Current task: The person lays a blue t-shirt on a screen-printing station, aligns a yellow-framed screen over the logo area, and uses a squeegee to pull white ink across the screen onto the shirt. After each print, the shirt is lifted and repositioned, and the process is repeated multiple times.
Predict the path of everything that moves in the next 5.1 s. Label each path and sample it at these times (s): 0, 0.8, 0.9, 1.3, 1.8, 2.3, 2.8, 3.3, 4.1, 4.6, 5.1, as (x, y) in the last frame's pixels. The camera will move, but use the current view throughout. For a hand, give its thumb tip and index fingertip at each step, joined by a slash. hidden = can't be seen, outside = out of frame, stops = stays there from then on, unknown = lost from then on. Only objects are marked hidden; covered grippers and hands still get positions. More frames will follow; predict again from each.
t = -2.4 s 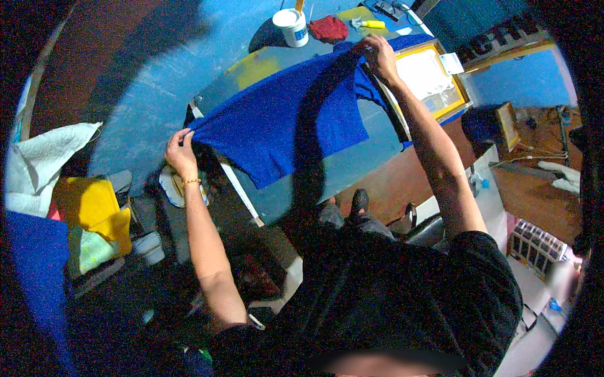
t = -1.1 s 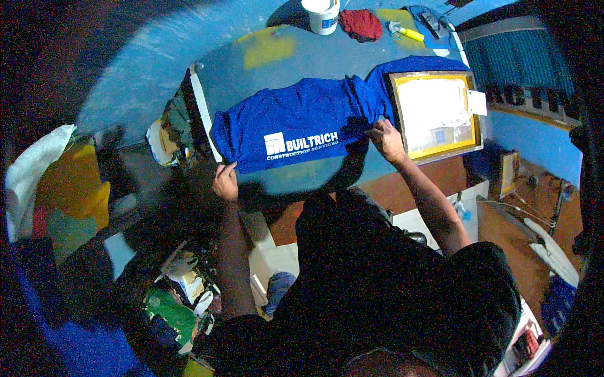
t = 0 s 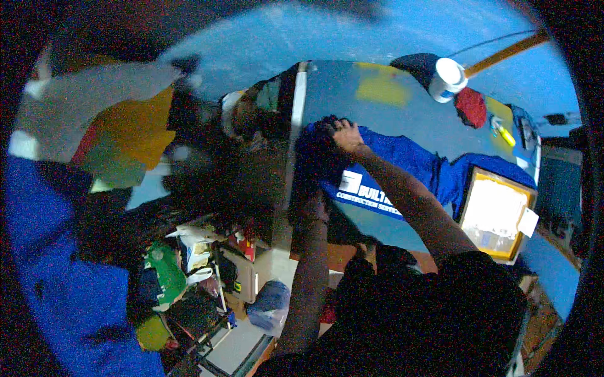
blue t-shirt with white logo: (377, 174) (379, 175) (378, 178) (396, 225) (443, 364) outside outside outside outside stops
left hand: (324, 200)/(316, 190) (326, 192)/(319, 188) (324, 194)/(317, 190) (311, 226)/(314, 231) (412, 356)/(428, 322) unknown
right hand: (335, 139)/(328, 127) (332, 150)/(335, 137) (335, 149)/(339, 134) (399, 199)/(409, 170) outside/(498, 372) unknown

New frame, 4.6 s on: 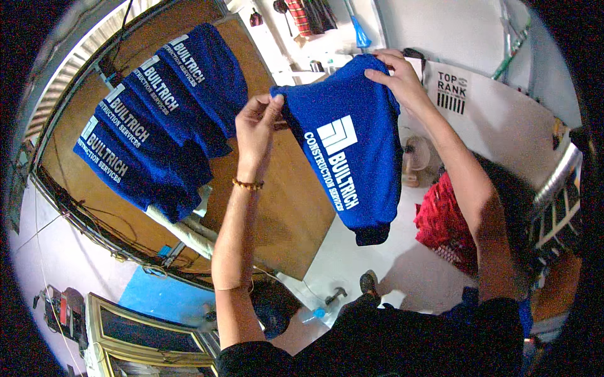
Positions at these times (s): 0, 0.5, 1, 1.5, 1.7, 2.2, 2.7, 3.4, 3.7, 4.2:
blue t-shirt with white logo: (349, 146) (355, 157) (375, 210) (407, 246) (398, 226) (387, 210) (387, 218) (363, 354) (363, 354) hidden
left hand: (280, 98)/(282, 100) (274, 90)/(274, 88) (199, 37)/(218, 63) unknown
right hand: (367, 72)/(368, 61) (380, 62)/(375, 51) (459, 23)/(446, 14) unknown

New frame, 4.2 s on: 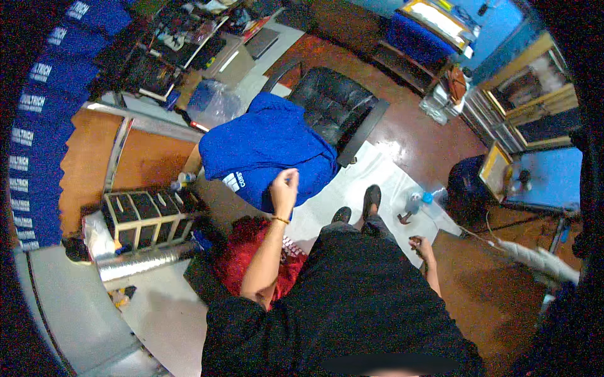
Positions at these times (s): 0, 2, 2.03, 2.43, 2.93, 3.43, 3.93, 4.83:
plain blue t-shirt: (266, 149) (326, 52) (332, 46) (366, 1) (403, 22) (408, 9) outside outside
left hand: (296, 175)/(295, 172) (304, 22)/(290, 23) (311, 13)/(296, 14) outside (389, 18)/(385, 17) (374, 6)/(370, 4) outside outside
right hand: (408, 242)/(409, 240) (301, 4)/(299, 7) outside/(308, 2) (400, 14)/(389, 14) (444, 34)/(440, 30) (441, 18)/(439, 15) outside outside

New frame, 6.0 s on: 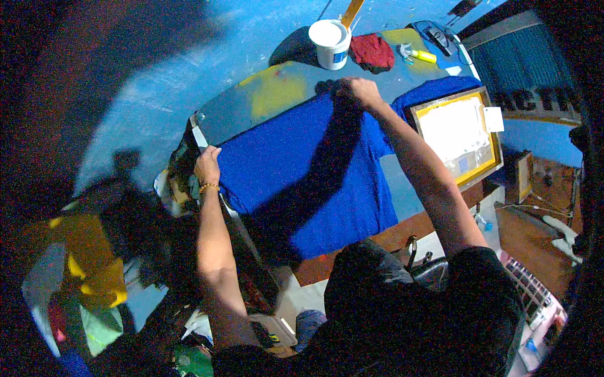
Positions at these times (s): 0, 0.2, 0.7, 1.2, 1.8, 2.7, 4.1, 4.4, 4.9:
plain blue t-shirt: (302, 174) (305, 178) (305, 176) (305, 176) (312, 173) (301, 177) (313, 174) (312, 161) (303, 162)
left hand: (219, 148)/(215, 151) (225, 146)/(220, 147) (263, 234)/(256, 236) (268, 238)/(264, 238) (268, 239)/(267, 241) (218, 184)/(214, 180) (268, 226)/(253, 217) (256, 204)/(249, 200) (246, 185)/(243, 189)
right hand: (342, 89)/(343, 82) (342, 94)/(340, 85) (392, 187)/(399, 180) (388, 193)/(394, 188) (395, 198)/(399, 193) (373, 176)/(371, 163) (398, 201)/(393, 183) (425, 210)/(421, 199) (429, 211)/(425, 203)

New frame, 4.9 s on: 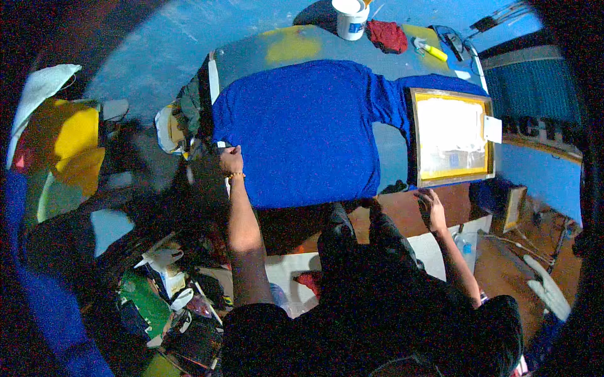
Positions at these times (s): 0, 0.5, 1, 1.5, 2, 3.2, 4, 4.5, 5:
metal squeegee: (492, 129) (492, 129) (492, 129) (492, 129) (492, 129) (443, 120) (491, 127) (472, 123) (443, 123)
left hand: (239, 146)/(235, 150) (239, 143)/(231, 142) (252, 102)/(246, 88) (238, 88)/(232, 79) (416, 174)/(410, 148) (432, 183)/(410, 155) stops
right hand: (422, 202)/(419, 193) (406, 212)/(402, 206) (407, 238)/(407, 229) (412, 237)/(412, 231) (496, 169)/(494, 155) (442, 133)/(431, 134) (492, 135)/(484, 135) (474, 131)/(464, 131) (442, 134)/(433, 135)

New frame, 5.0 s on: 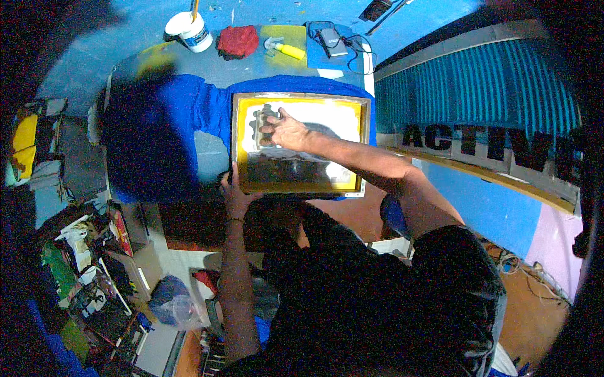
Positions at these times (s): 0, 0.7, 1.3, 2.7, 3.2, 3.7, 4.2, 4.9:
yellow-framed printing screen: (300, 145) (300, 146) (300, 144) (275, 138) (149, 154) (146, 148) (148, 146) (153, 143)
metal squeegee: (267, 129) (338, 131) (366, 135) (354, 126) (199, 139) (188, 128) (193, 124) (199, 122)
left hand: (264, 195)/(233, 163) (264, 194)/(230, 164) (250, 181)/(227, 161) (206, 167)/(194, 146) (117, 182)/(111, 169) (118, 176)/(112, 164) (118, 174)/(113, 162) (121, 172)/(115, 160)
right hand: (276, 142)/(266, 143) (344, 142)/(329, 142) (373, 145)/(355, 145) (342, 168)/(353, 155) (206, 182)/(216, 165) (192, 169)/(205, 153) (201, 166)/(212, 151) (206, 163)/(217, 149)

